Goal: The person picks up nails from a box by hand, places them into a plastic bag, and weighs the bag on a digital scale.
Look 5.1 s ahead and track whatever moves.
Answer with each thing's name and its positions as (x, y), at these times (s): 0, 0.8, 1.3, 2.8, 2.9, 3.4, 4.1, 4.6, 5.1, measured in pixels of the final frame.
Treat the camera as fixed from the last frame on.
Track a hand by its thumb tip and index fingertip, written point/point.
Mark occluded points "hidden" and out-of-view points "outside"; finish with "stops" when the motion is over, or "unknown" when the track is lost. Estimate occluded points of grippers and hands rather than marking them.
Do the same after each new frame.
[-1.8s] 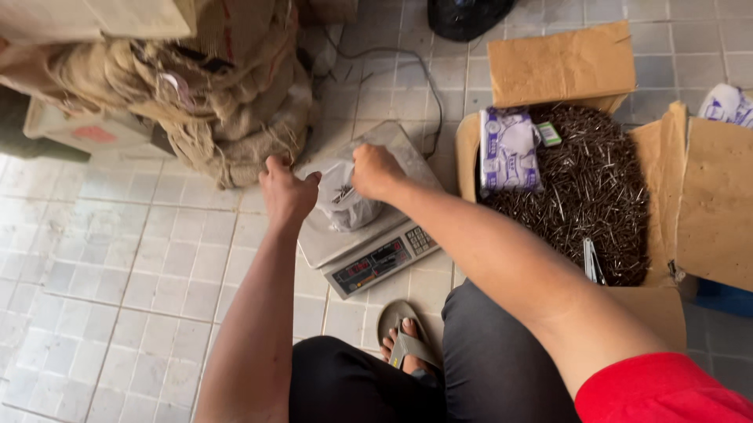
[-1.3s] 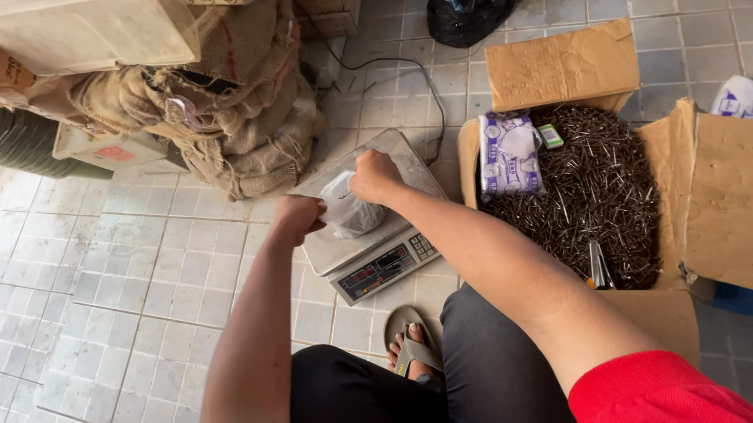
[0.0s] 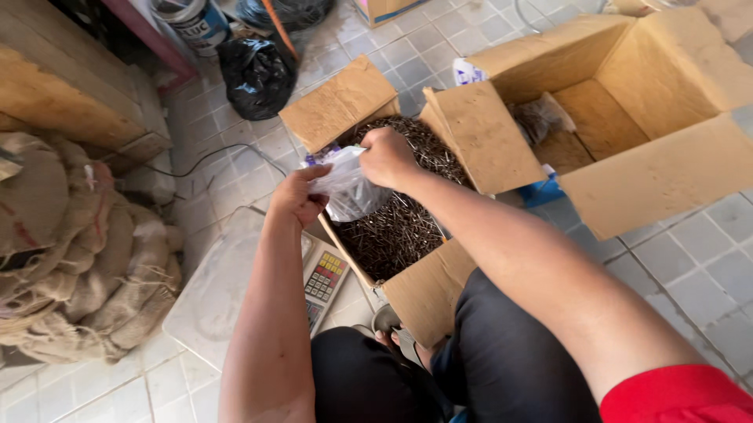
clear plastic bag of nails: (351, 187) (391, 226) (400, 224) (385, 231) (384, 231) (387, 233) (386, 223) (384, 223) (392, 222)
left hand: (331, 161)/(322, 172) (369, 204)/(369, 205) (379, 222)/(391, 216) (371, 219)/(379, 216) (376, 219)/(384, 218) (390, 217)/(380, 213) (363, 231)/(374, 227) (364, 221)/(373, 219) (383, 233)/(384, 218)
right hand: (365, 155)/(355, 155) (397, 200)/(403, 206) (403, 188)/(404, 197) (387, 220)/(387, 225) (384, 214)/(386, 217) (396, 235)/(391, 208) (405, 190)/(406, 178) (417, 206)/(420, 185) (432, 198)/(429, 199)

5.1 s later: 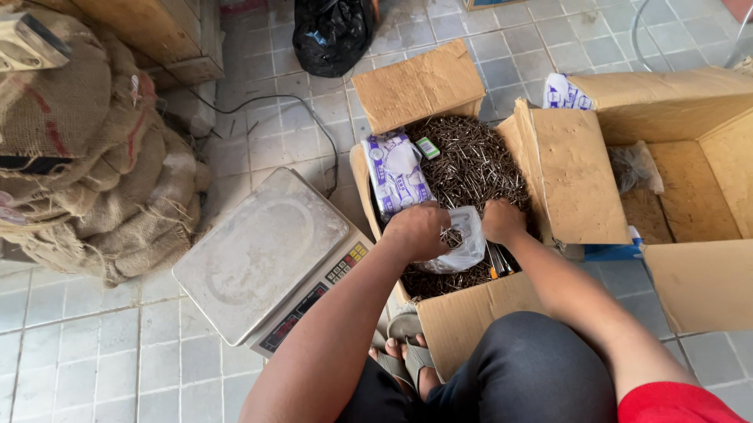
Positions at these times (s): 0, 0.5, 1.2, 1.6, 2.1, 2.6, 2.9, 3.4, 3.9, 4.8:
clear plastic bag of nails: (458, 241) (456, 240) (457, 236) (454, 243) (451, 243) (451, 236) (452, 235) (451, 237) (453, 236) (442, 247)
handful of nails: hidden hidden (509, 193) (463, 217) hidden hidden hidden hidden hidden hidden
left hand: (445, 250)/(449, 233) (447, 250)/(446, 228) (445, 235)/(448, 215) (444, 233)/(446, 207) (440, 235)/(445, 211) (437, 232)/(445, 212) (437, 233)/(445, 214) (439, 233)/(445, 214) (437, 231)/(446, 210) (437, 229)/(440, 203)
right hand: (492, 219)/(486, 218) (490, 218)/(492, 226) (508, 200)/(510, 182) (454, 225)/(456, 210) (456, 214)/(448, 206) (476, 243)/(477, 204) (478, 239)/(479, 208) (464, 239)/(468, 216) (487, 217)/(483, 202) (444, 234)/(434, 224)

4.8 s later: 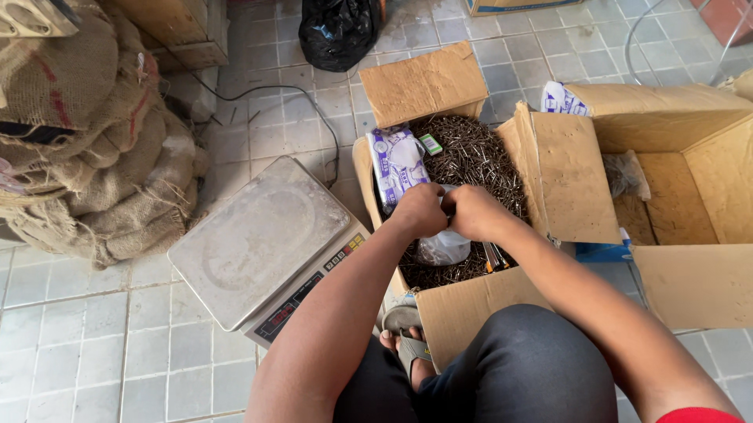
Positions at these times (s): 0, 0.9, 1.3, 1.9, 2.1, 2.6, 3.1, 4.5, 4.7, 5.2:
handful of nails: hidden hidden hidden (486, 209) (498, 206) (502, 186) (455, 204) hidden hidden hidden
left hand: (441, 220)/(444, 196) (435, 221)/(444, 203) (434, 222)/(446, 205) (436, 218)/(448, 202) (437, 218)/(447, 202) (440, 216)/(448, 198) (442, 215)/(444, 198) (435, 205)/(448, 195) (434, 207)/(448, 202) (454, 219)/(462, 216)
right hand: (447, 226)/(437, 216) (463, 234)/(467, 213) (458, 232)/(463, 221) (489, 216)/(488, 203) (496, 209)/(496, 196) (493, 198)/(494, 183) (444, 217)/(445, 205) (455, 222)/(457, 202) (455, 218)/(454, 211) (478, 209)/(476, 200)

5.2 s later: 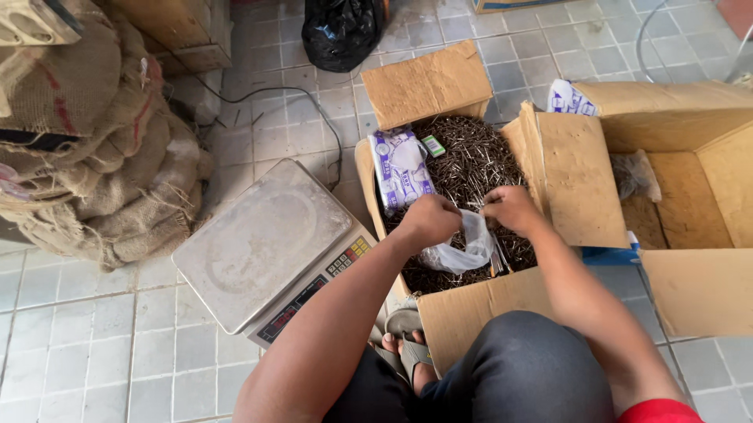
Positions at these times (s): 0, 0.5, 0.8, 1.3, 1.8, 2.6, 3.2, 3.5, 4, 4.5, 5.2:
clear plastic bag of nails: (461, 244) (460, 240) (457, 243) (462, 239) (458, 236) (457, 213) (289, 225) (257, 248) (232, 266) (240, 268) (238, 257)
left hand: (458, 223)/(467, 221) (445, 219)/(457, 206) (450, 215)/(463, 205) (462, 222)/(466, 211) (451, 216)/(454, 201) (442, 186)/(441, 167) (257, 210)/(250, 194) (215, 243)/(207, 227) (191, 264)/(183, 251) (203, 266)/(194, 254) (194, 250)/(190, 246)
right hand: (484, 212)/(482, 203) (483, 215)/(482, 205) (470, 229)/(462, 223) (482, 227)/(487, 228) (494, 220)/(498, 227) (496, 182)/(494, 190) (321, 179)/(323, 179) (276, 196)/(270, 198) (253, 218)/(248, 223) (248, 233)/(250, 229) (222, 221)/(250, 204)

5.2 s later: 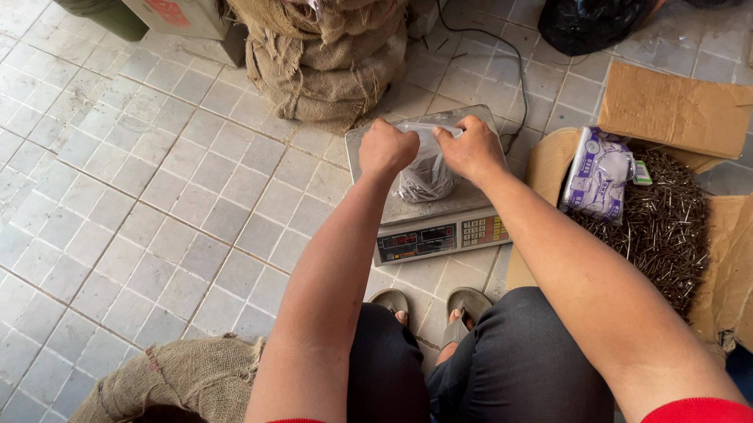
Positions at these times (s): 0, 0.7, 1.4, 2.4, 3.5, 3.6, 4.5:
left hand: (401, 139)/(389, 134) (402, 149)/(401, 159) (410, 133)/(396, 126) (407, 130)/(393, 127) (435, 152)/(430, 144) (421, 145)/(419, 145) (416, 156)/(415, 126)
right hand: (437, 128)/(457, 127) (444, 145)/(440, 141) (431, 103)/(447, 118) (432, 138)/(425, 129) (459, 130)/(456, 139) (459, 133)/(456, 144) (451, 142)/(456, 130)

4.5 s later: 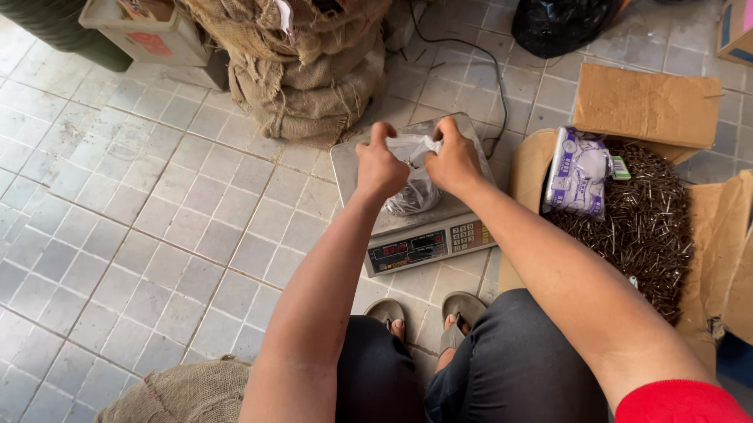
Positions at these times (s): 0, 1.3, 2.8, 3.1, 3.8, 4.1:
clear plastic bag of nails: (412, 177) (405, 183) (409, 178) (440, 156) (620, 215) (617, 262)
left hand: (398, 168)/(394, 138) (389, 165)/(398, 153) (392, 156)/(388, 162) (418, 133)/(419, 138) (595, 188)/(578, 199) (590, 235)/(575, 245)
right hand: (431, 152)/(435, 139) (408, 168)/(411, 164) (425, 148)/(431, 158) (470, 134)/(473, 144) (665, 212)/(651, 218) (684, 253)/(673, 272)

